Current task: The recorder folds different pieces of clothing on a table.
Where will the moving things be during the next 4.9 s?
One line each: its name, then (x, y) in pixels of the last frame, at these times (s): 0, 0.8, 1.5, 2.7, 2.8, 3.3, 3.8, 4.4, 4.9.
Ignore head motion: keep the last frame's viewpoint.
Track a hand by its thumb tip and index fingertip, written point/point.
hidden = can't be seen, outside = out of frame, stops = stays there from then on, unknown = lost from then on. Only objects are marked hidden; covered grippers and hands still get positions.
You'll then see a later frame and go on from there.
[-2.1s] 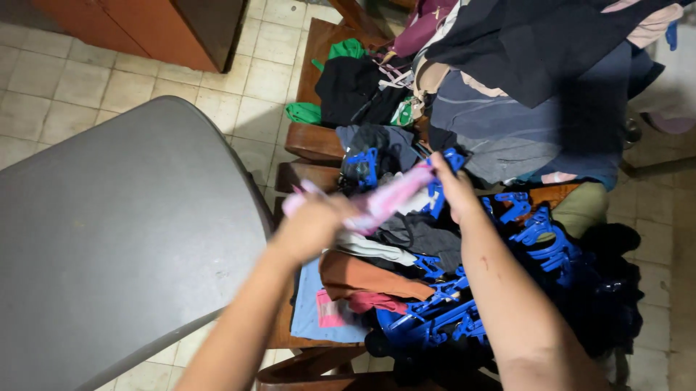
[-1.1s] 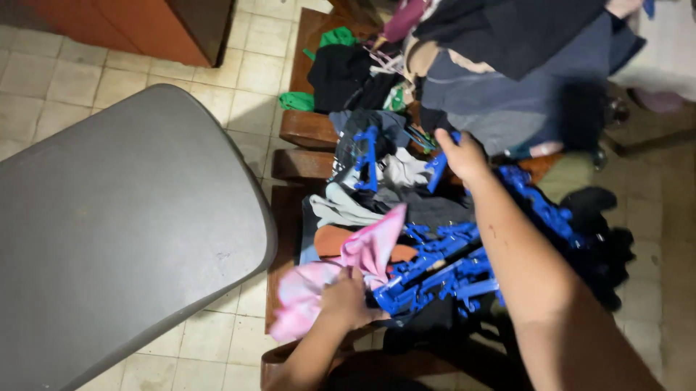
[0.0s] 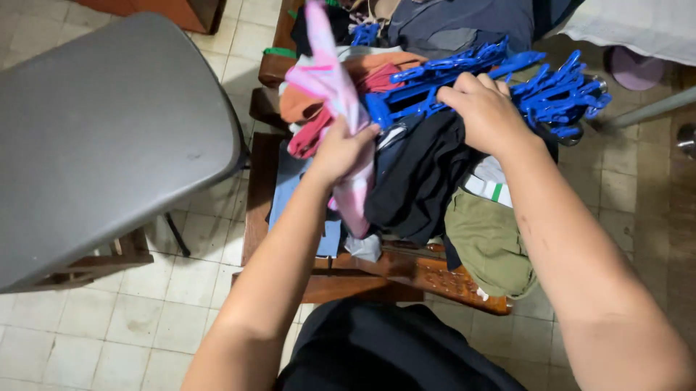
pink plaid cloth: (339, 114) (342, 143) (269, 204) outside outside outside outside outside (59, 126)
blue clip hanger with clothes: (484, 87) (477, 100) (470, 93) (436, 125) stops
left hand: (375, 129)/(368, 134) (371, 162)/(358, 165) (265, 199)/(272, 187) outside/(277, 387) outside outside outside outside outside/(3, 249)
right hand: (463, 121)/(439, 108) (445, 139)/(425, 121) (408, 174)/(401, 113) outside outside outside (5, 390)/(24, 369) (78, 227)/(90, 213) (178, 152)/(183, 152)

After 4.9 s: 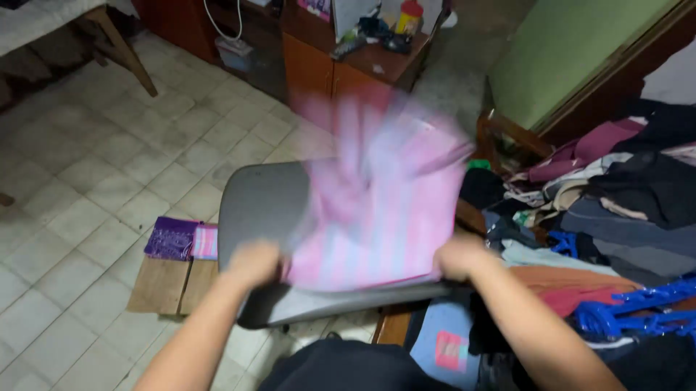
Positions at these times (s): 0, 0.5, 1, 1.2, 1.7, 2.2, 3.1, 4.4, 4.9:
pink plaid cloth: (375, 201) (343, 63) (354, 235) (350, 180) (321, 134) (323, 203) (311, 206) (338, 234) (334, 224)
left hand: (277, 268)/(278, 269) (173, 53)/(180, 30) (260, 254)/(263, 252) (245, 144)/(247, 144) (205, 161)/(207, 156) (246, 276)/(248, 271) (295, 203)/(289, 198) (261, 311)/(263, 308) (262, 206)/(261, 209)
right hand: (445, 250)/(442, 250) (546, 67)/(535, 21) (431, 236)/(428, 235) (449, 148)/(455, 143) (449, 148)/(445, 142) (414, 264)/(414, 257) (314, 149)/(307, 148) (429, 307)/(429, 300) (408, 205)/(408, 206)

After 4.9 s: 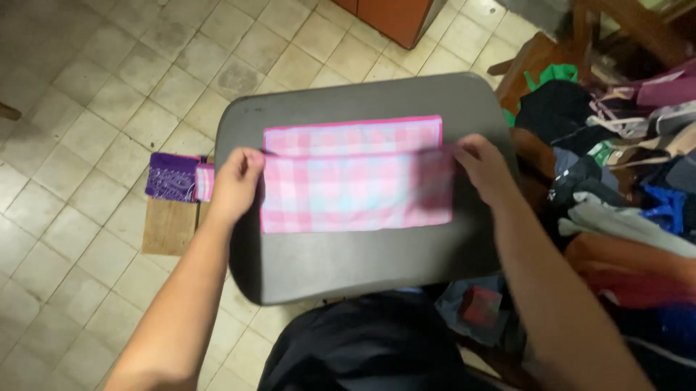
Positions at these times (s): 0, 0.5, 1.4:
left hand: (263, 160)/(263, 161) (271, 128)/(266, 132) (267, 128)/(261, 127)
right hand: (456, 151)/(457, 150) (440, 121)/(444, 123) (444, 124)/(444, 120)

